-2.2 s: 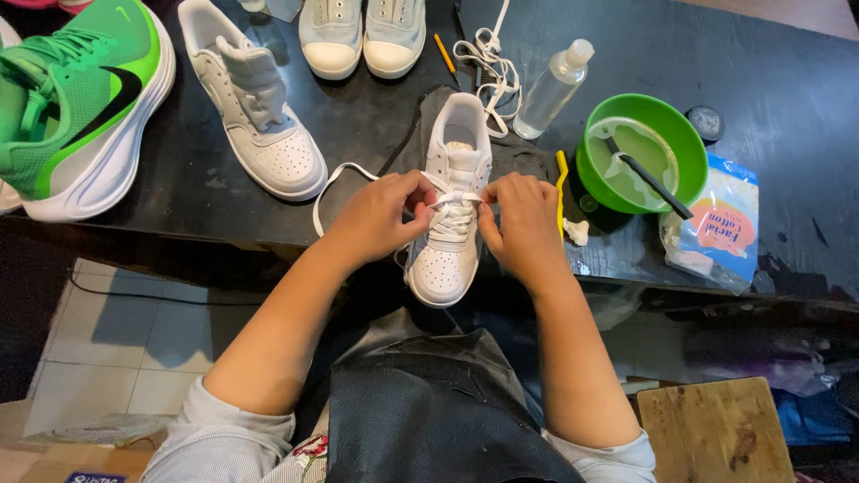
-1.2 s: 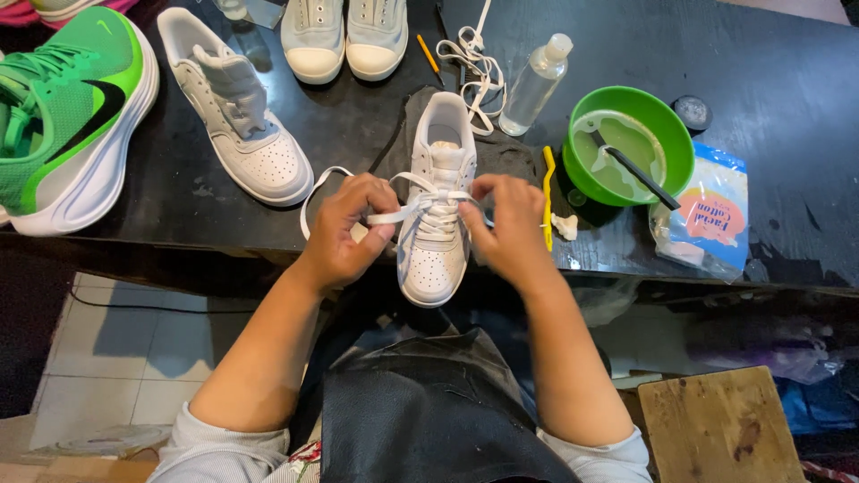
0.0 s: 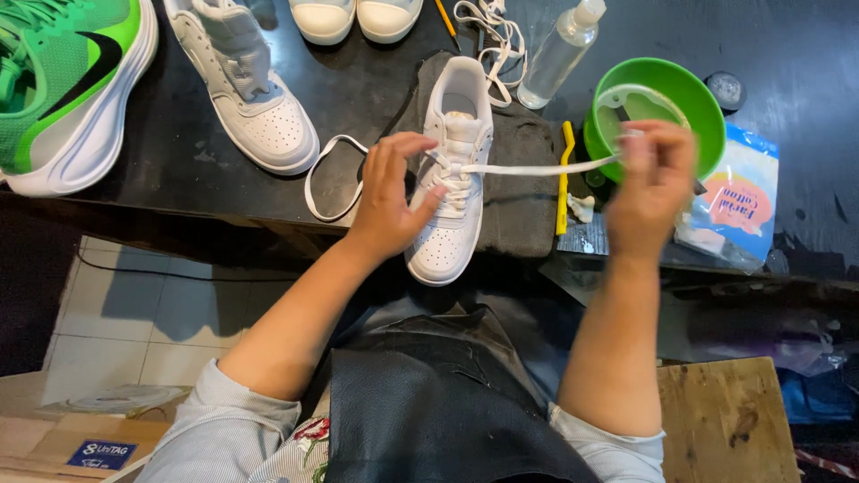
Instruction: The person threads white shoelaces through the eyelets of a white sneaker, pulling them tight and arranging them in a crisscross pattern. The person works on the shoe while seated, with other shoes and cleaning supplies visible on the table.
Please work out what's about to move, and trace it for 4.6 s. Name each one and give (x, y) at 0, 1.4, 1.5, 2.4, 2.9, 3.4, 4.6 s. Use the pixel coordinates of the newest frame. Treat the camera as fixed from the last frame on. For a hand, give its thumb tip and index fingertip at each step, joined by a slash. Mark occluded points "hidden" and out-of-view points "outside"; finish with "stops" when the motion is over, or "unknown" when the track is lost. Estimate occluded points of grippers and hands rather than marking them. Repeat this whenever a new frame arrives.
white shoelace: (455, 177) (446, 179) (445, 179) (455, 202) (455, 212) (455, 203) (454, 202)
left hand: (445, 185)/(435, 147) (402, 161)/(396, 146) (415, 166)/(415, 140) (471, 201)/(470, 211) (434, 186)/(443, 188) (467, 149)/(469, 101) (465, 162)/(461, 163)
right hand: (638, 135)/(636, 145) (500, 181)/(501, 171) (500, 183)/(504, 163) (493, 197)/(494, 216) (633, 164)/(633, 183) (479, 179)/(482, 171) (478, 171)/(488, 179)

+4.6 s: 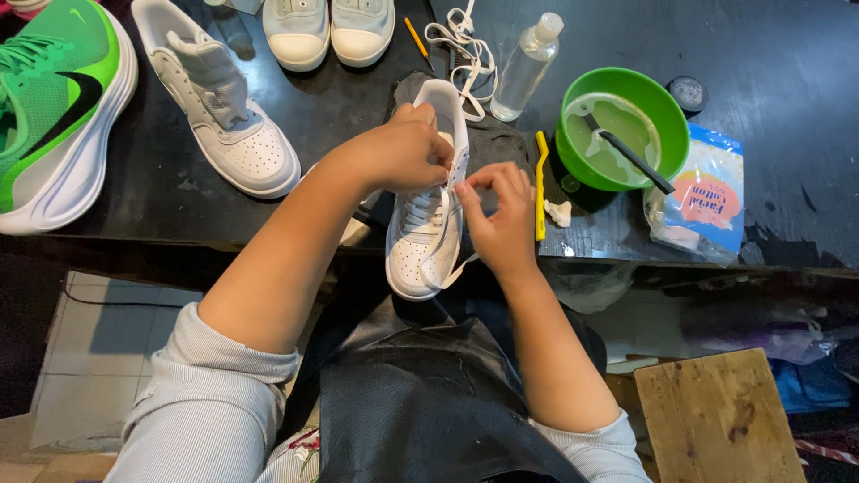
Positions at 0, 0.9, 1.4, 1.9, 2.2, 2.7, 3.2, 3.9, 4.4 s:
white shoelace: (438, 215) (440, 206) (441, 201) (441, 200) (436, 192) (418, 182) (431, 200) (425, 188) (421, 188)
left hand: (446, 176)/(442, 177) (448, 177)/(448, 174) (444, 180)/(443, 175) (447, 182)/(443, 181) (418, 131)/(417, 130) (225, 30)/(252, 37) (429, 177)/(426, 173) (379, 97)/(369, 98) (447, 210)/(403, 143)
right hand: (458, 183)/(469, 190) (476, 194)/(467, 208) (470, 173)/(472, 184) (474, 179)/(475, 189) (474, 179)/(473, 190) (469, 177)/(466, 191) (471, 184)/(464, 194) (450, 190)/(457, 175) (426, 142)/(438, 152)

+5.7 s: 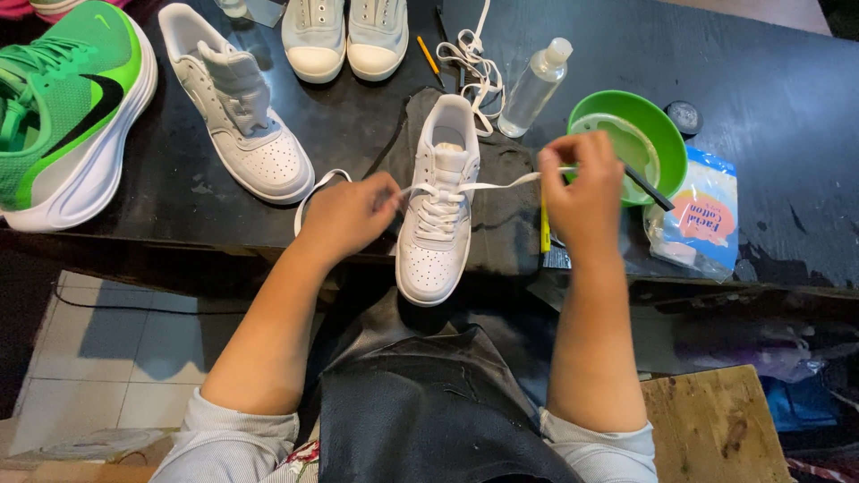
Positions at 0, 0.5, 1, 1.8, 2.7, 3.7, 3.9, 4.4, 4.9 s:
left hand: (392, 207)/(392, 204) (327, 89)/(360, 91) (364, 149)/(390, 138) (395, 183)/(403, 192) (395, 182)/(397, 185) (413, 191)/(405, 189) (406, 202)/(394, 197) (409, 192)/(405, 189) (411, 194)/(406, 199)
right hand: (545, 154)/(549, 154) (433, 194)/(412, 202) (478, 171)/(467, 187) (441, 196)/(440, 196) (441, 190)/(450, 178) (451, 194)/(442, 191) (454, 193)/(444, 187) (454, 194)/(439, 191) (442, 194)/(439, 189)

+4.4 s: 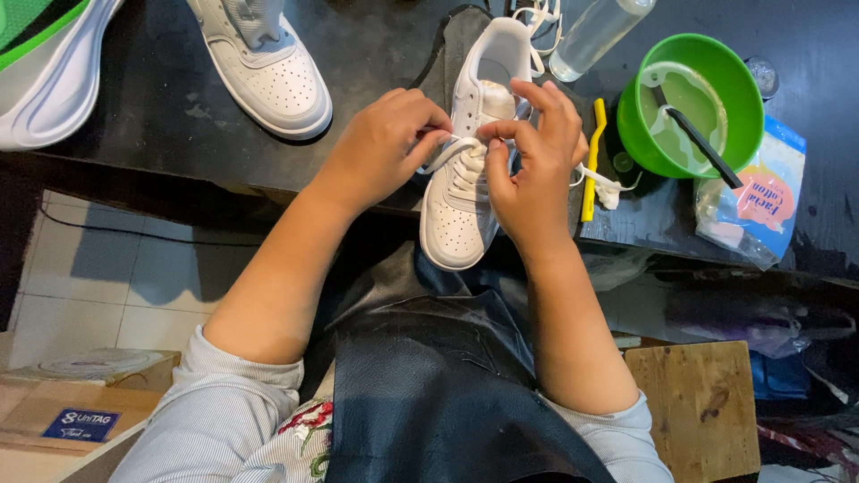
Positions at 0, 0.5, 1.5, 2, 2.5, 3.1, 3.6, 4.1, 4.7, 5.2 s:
white shoelace: (464, 157) (464, 159) (466, 168) (463, 167) (466, 171) (470, 171) (483, 147) (478, 157) (493, 146) (503, 160)
left hand: (445, 138)/(441, 134) (446, 140)/(440, 146) (455, 138)/(448, 125) (453, 142)/(446, 131) (454, 145)/(448, 132) (471, 144)/(455, 141) (456, 139)/(443, 141) (460, 141)/(454, 145) (484, 99)/(496, 82) (520, 100)/(505, 106)
right hand: (500, 145)/(482, 140) (484, 144)/(482, 138) (477, 143)/(475, 137) (475, 138)/(473, 137) (474, 150)/(471, 147) (473, 145)/(481, 142) (655, 80)/(661, 90) (512, 118)/(510, 113) (794, 35)/(781, 40) (625, 137)/(619, 125)

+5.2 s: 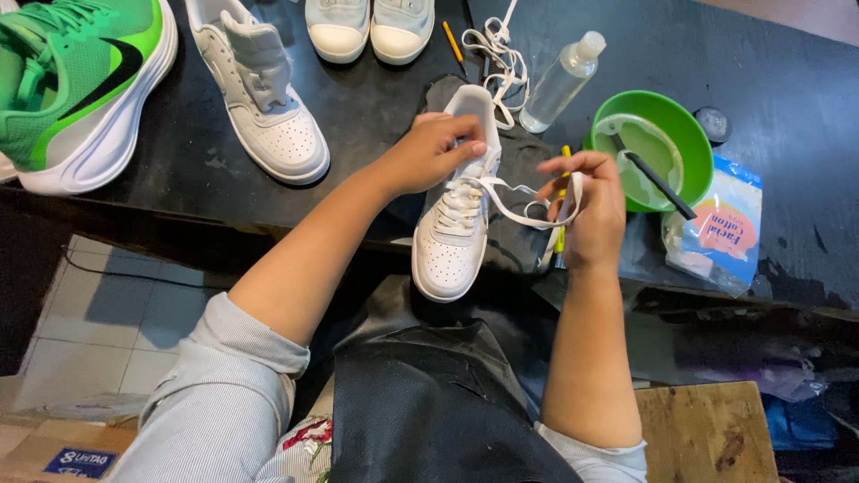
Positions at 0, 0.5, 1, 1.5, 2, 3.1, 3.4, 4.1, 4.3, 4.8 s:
white shoelace: (476, 197) (457, 206) (464, 195) (466, 198) (468, 201) (455, 191) (450, 192) stops
left hand: (486, 146)/(476, 152) (484, 125)/(475, 153) (474, 119)/(467, 158) (459, 124)/(484, 125) (456, 189)/(454, 185) (232, 30)/(264, 48) (202, 14)/(225, 35) (402, 146)/(409, 152) (432, 160)/(431, 167) (433, 161)/(430, 168)
right hand: (579, 175)/(574, 165) (468, 202)/(490, 203) (505, 164)/(500, 181) (483, 200)/(509, 200) (490, 195)/(509, 169) (528, 183)/(532, 157) (477, 189)/(471, 168) (471, 152)/(467, 133) (464, 161)/(460, 154) (467, 170)/(464, 170)

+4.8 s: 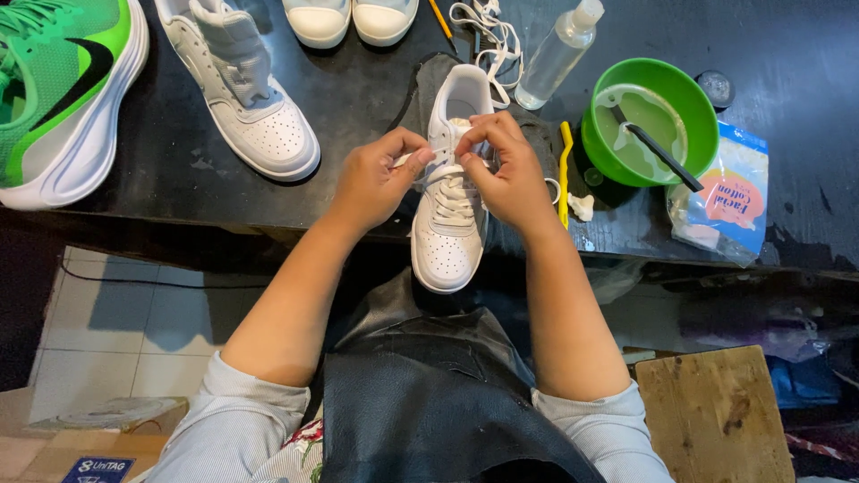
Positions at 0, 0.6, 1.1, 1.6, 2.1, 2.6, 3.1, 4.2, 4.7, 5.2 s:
white shoelace: (447, 185) (447, 189) (447, 192) (452, 195) (452, 192) (454, 190) (460, 183) (458, 179) (465, 180) (469, 190)
left hand: (428, 147)/(425, 154) (431, 162)/(414, 171) (430, 162)/(422, 168) (441, 186)/(427, 180) (427, 165)/(422, 172) (441, 175)/(431, 166) (438, 159)/(428, 167) (432, 162)/(430, 176) (440, 151)/(451, 143) (487, 142)/(473, 144)
right hand: (464, 154)/(461, 154) (457, 162)/(457, 160) (453, 165)/(451, 161) (457, 162)/(461, 164) (456, 162)/(464, 162) (461, 154)/(463, 159) (491, 133)/(491, 133) (662, 84)/(653, 82) (711, 97)/(698, 98) (502, 146)/(504, 108)

